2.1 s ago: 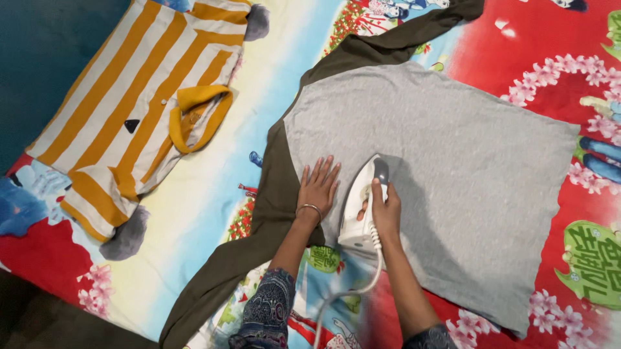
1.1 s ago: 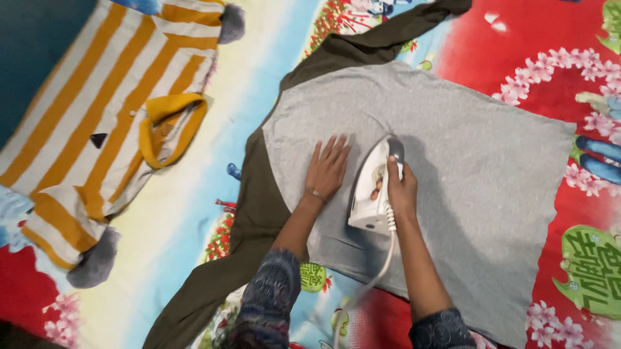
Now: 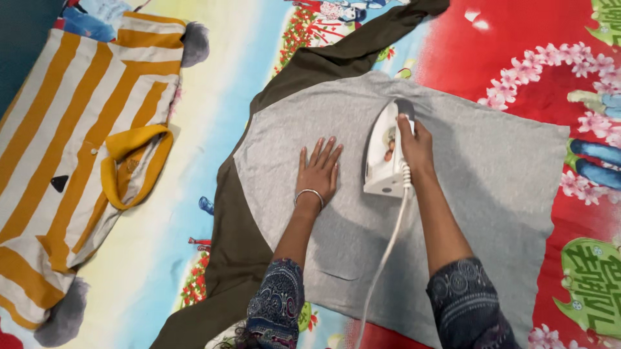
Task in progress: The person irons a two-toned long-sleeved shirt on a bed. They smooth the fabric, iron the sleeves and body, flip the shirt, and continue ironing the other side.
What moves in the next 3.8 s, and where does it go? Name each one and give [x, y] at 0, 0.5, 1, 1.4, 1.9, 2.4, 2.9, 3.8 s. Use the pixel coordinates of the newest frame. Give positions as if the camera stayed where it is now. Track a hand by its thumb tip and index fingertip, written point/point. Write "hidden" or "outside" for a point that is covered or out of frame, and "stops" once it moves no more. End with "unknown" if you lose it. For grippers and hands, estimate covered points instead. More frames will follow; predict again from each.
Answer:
white and grey electric iron: [389, 151] [398, 162] [399, 161] [404, 147] [411, 144] [422, 169] [436, 164] [446, 173]
left hand: [336, 167]/[341, 145] [344, 137]/[349, 121] [384, 87]/[386, 77] [380, 98]/[391, 78] [371, 114]/[390, 90] [370, 112]/[390, 89] [371, 111]/[389, 89] [401, 163]/[403, 138]
right hand: [400, 117]/[393, 130] [409, 128]/[402, 139] [409, 131]/[400, 140] [415, 114]/[405, 124] [427, 109]/[416, 122] [439, 134]/[429, 146] [455, 131]/[443, 142] [471, 139]/[457, 148]

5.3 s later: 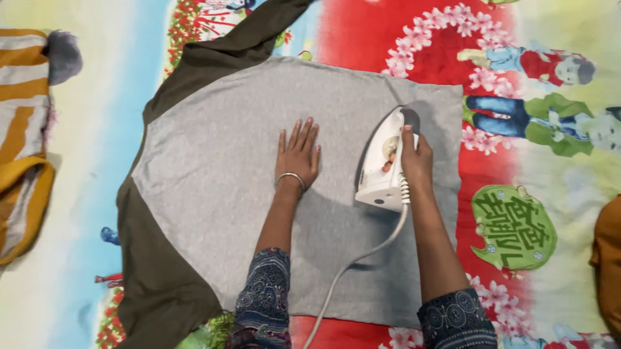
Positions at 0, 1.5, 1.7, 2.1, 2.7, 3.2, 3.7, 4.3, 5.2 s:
white and grey electric iron: [388, 161] [404, 171] [409, 168] [416, 172] [424, 186] [429, 154] [432, 162] [438, 230] [276, 275]
left hand: [317, 148]/[315, 124] [364, 152]/[368, 129] [362, 152]/[366, 129] [361, 150]/[364, 129] [414, 103]/[413, 91] [406, 83]/[413, 76] [372, 221]/[382, 201] outside/[439, 341] [260, 317]/[262, 308]
right hand: [406, 123]/[396, 134] [420, 133]/[416, 136] [422, 131]/[416, 140] [429, 135]/[421, 144] [439, 157]/[430, 163] [440, 120]/[430, 129] [447, 124]/[437, 133] [457, 200]/[442, 199] [263, 250]/[267, 245]

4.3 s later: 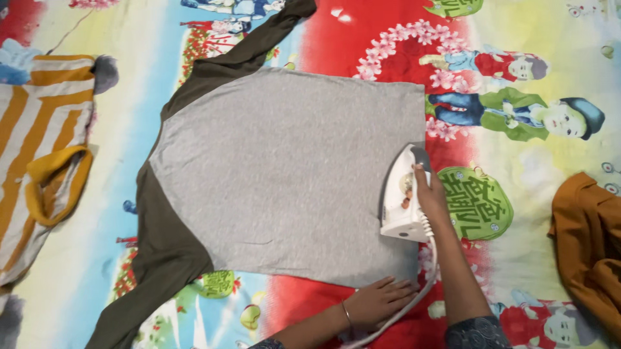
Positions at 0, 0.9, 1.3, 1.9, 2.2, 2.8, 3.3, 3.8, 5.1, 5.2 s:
white and grey electric iron: [406, 194] [263, 233] [269, 240] [291, 243] [302, 225] [327, 230] [346, 241] [367, 261] [390, 231] [393, 228]
left hand: [392, 315]/[413, 293] [258, 273]/[260, 266] [258, 227]/[246, 206] unknown
right hand: [418, 166]/[409, 169] [257, 208]/[262, 209] [270, 215]/[275, 217] [296, 215]/[300, 216] [309, 195]/[311, 203] [339, 201]/[338, 210] [359, 213]/[356, 220] [382, 229]/[380, 234] [399, 209]/[393, 215] [398, 212]/[391, 218]

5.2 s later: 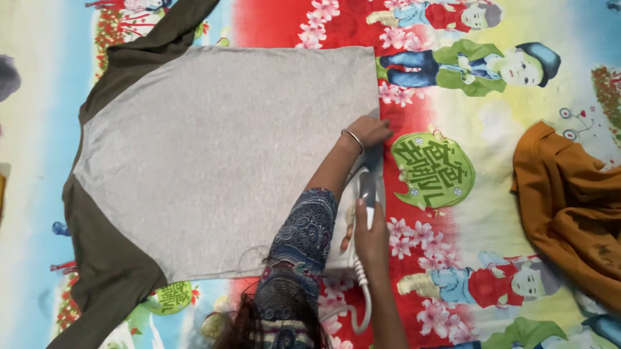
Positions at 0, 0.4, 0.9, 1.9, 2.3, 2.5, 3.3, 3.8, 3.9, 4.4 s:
white and grey electric iron: [353, 221] [351, 207] [360, 234] [438, 319] [528, 170] [517, 151] [526, 110] [547, 114] stops
left hand: [383, 135]/[386, 135] [379, 126]/[392, 113] [330, 233]/[328, 205] [347, 246]/[338, 222] [448, 220]/[443, 192] [457, 219]/[446, 190] [452, 203]/[437, 183] [418, 272]/[409, 266] [417, 287]/[408, 283] outside
right hand: [360, 201]/[355, 206] [359, 178]/[355, 183] [375, 196]/[379, 199] [446, 261]/[437, 269] [475, 201]/[490, 177] [471, 178]/[488, 157] [486, 140]/[497, 128] [497, 181]/[504, 172] [468, 218]/[465, 209] [484, 334]/[493, 328]

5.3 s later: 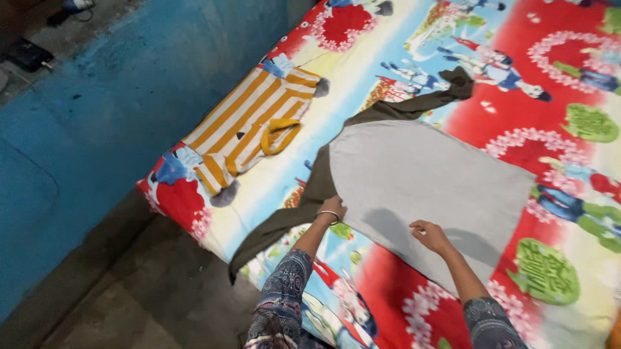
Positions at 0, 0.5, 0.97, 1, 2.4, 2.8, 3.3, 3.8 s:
grey shirt with long olive sleeves: [417, 189] [412, 190] [420, 186] [418, 187] [425, 232] [454, 217] [487, 217] [504, 164]
left hand: [347, 206]/[345, 201] [308, 210]/[293, 205] [353, 206]/[352, 200] [357, 206]/[355, 201] [442, 170]/[444, 163] [422, 185]/[436, 135] [408, 162]/[410, 156] [474, 43]/[463, 32]
right hand: [407, 228]/[406, 221] [341, 212]/[340, 208] [342, 182]/[355, 174] [346, 180]/[358, 172] [440, 187]/[450, 162] [492, 172]/[496, 162] outside outside

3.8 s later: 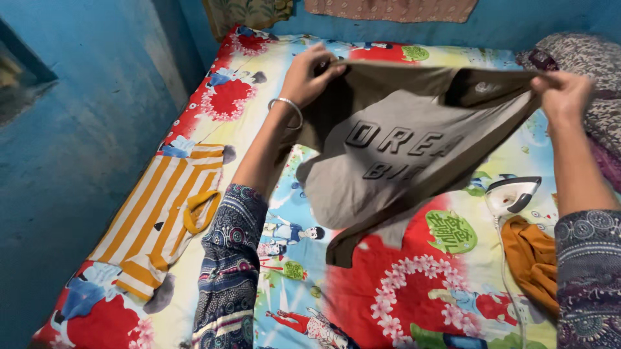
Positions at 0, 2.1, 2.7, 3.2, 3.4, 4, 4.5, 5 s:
grey shirt with long olive sleeves: [398, 145] [395, 160] [393, 164] [394, 162] [391, 167] [383, 158] [383, 162] [376, 161]
left hand: [345, 70]/[335, 65] [327, 177]/[319, 175] [334, 207]/[334, 206] [311, 194]/[309, 195] [311, 192]/[312, 193] [266, 210]/[261, 194] [251, 226]/[241, 226] [225, 217]/[218, 220]
right hand: [535, 88]/[539, 81] [371, 170]/[369, 169] [333, 197]/[337, 196] [328, 180]/[325, 181] [328, 171]/[317, 173] [293, 194]/[291, 198] [286, 201]/[285, 203] [280, 202]/[280, 210]

